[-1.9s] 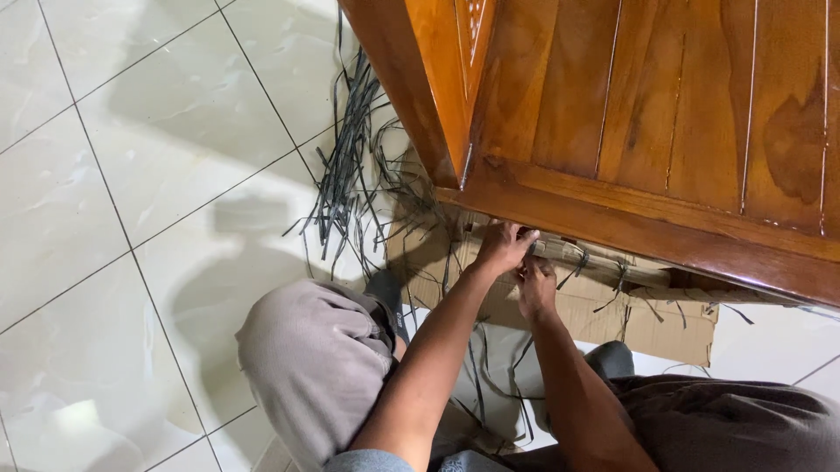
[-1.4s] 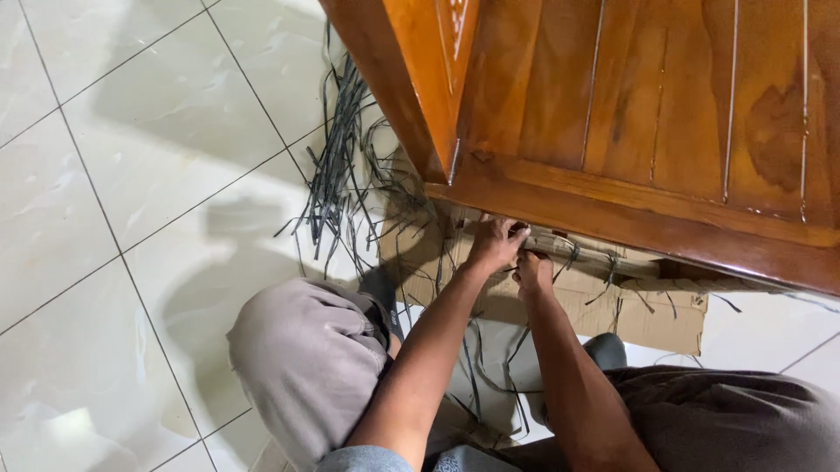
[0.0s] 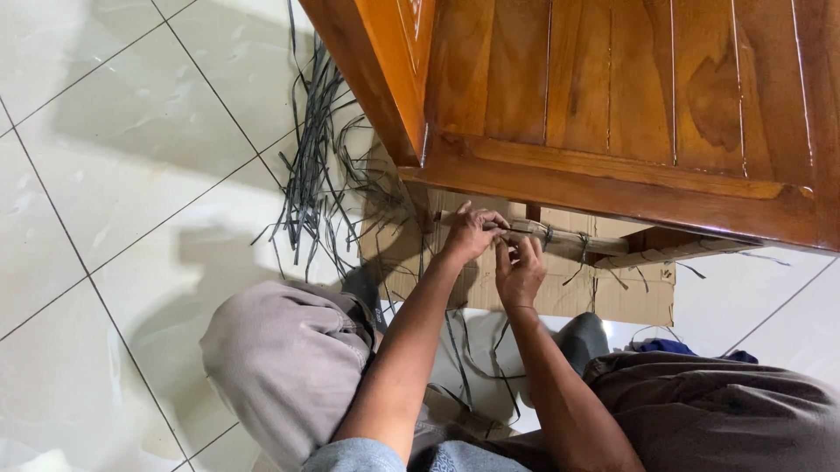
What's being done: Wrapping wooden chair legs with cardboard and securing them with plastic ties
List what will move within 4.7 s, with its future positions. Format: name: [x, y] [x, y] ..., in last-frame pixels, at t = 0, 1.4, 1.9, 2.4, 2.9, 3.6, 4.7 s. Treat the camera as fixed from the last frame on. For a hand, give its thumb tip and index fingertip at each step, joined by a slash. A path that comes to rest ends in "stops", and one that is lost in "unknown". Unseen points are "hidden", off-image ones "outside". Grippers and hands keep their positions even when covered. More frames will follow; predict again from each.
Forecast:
left hand: [502, 234]/[504, 230] [502, 215]/[501, 216] [504, 222]/[498, 223] [506, 227]/[506, 225] [498, 214]/[496, 215] [492, 213]/[487, 214] [506, 223]/[502, 221]
right hand: [498, 239]/[502, 242] [509, 229]/[503, 234] [511, 227]/[513, 233] [512, 228]/[513, 230] [509, 236]/[511, 244] [506, 244]/[502, 252] [502, 236]/[505, 232]

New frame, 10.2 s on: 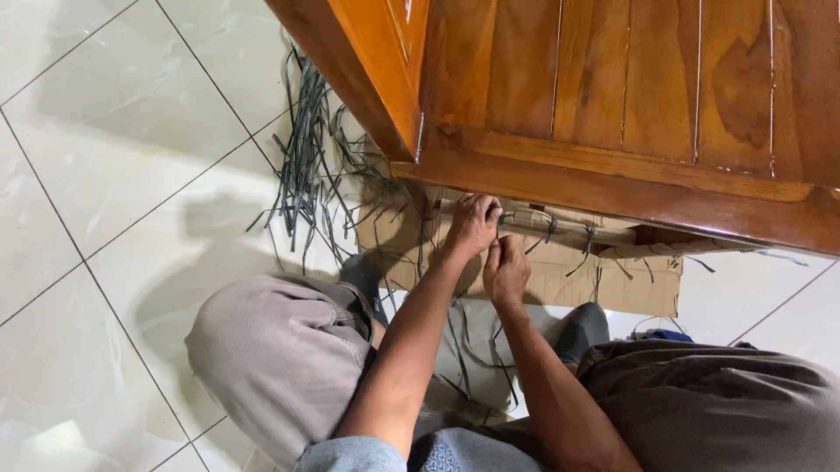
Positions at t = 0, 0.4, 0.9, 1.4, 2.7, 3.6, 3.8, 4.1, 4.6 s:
black plastic tie: hidden hidden hidden hidden [392, 219] [396, 234] [419, 252] [423, 257] [427, 264]
left hand: [499, 212]/[497, 211] [501, 211]/[499, 209] [503, 225]/[508, 216] [467, 226]/[482, 228] [384, 242]/[376, 229] [376, 234]/[376, 233] [392, 246]/[392, 243] [409, 255]/[406, 251] [418, 256]/[416, 255]
right hand: [496, 239]/[496, 250] [494, 246]/[493, 256] [488, 269]/[492, 274] [490, 274]/[493, 276] [433, 302]/[441, 298] [427, 285]/[438, 288] [435, 279]/[436, 280] [437, 266]/[434, 254] [434, 278]/[435, 292]

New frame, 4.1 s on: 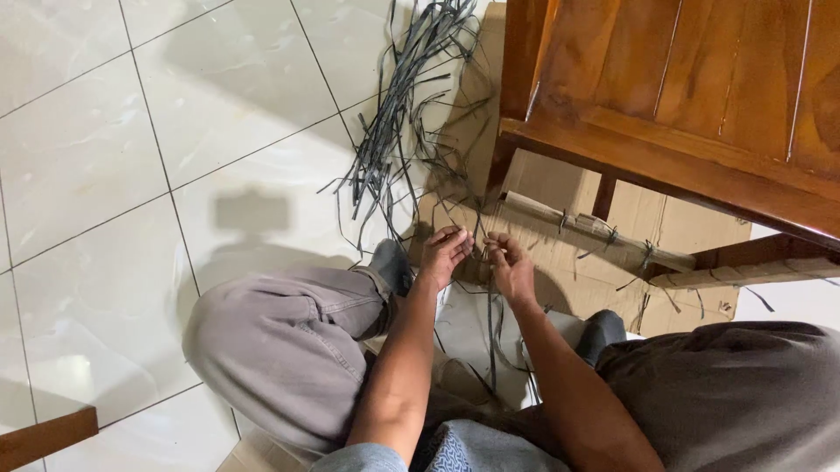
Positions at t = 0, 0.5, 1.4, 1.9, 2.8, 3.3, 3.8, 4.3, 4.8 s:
black plastic tie: [478, 236] [481, 243] [536, 229] [529, 242] [524, 228] [525, 235] [518, 236] [517, 216] [527, 198]
left hand: [465, 232]/[462, 228] [475, 233]/[471, 234] [537, 239]/[531, 235] [528, 215]/[539, 196] [518, 214]/[530, 193] [530, 199]/[523, 191] [528, 194]/[526, 192] [520, 201]/[522, 200] [519, 201]/[527, 193]
right hand: [492, 246]/[490, 234] [487, 257]/[485, 271] [541, 243]/[536, 244] [521, 254]/[519, 263] [527, 220]/[520, 223] [517, 229]/[513, 230] [510, 245]/[506, 242] [515, 218]/[508, 214] [537, 192]/[535, 194]

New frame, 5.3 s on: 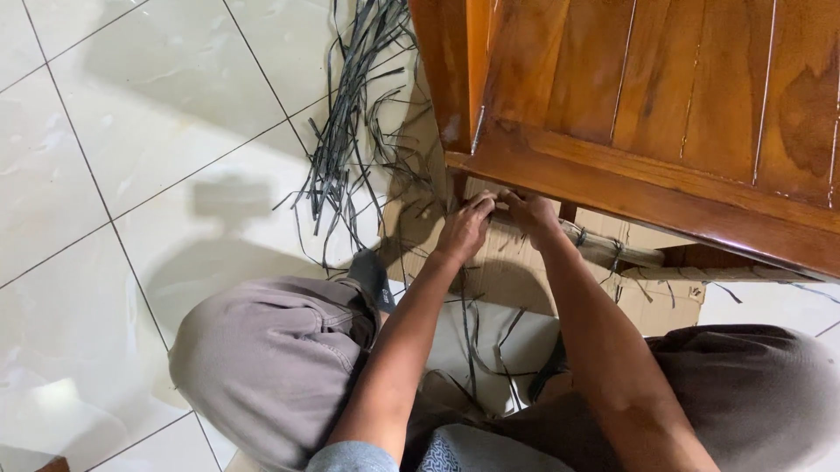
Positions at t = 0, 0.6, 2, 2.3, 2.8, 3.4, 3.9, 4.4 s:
black plastic tie: [497, 203] [491, 215] [495, 229] [492, 231] [495, 225] [495, 220] stops
right hand: [506, 189]/[508, 202] [536, 207]/[528, 200] [489, 228]/[486, 238] [490, 240]/[491, 245] [492, 230]/[497, 231] [499, 219]/[512, 221] [498, 225]/[498, 221] [492, 227]/[491, 222]

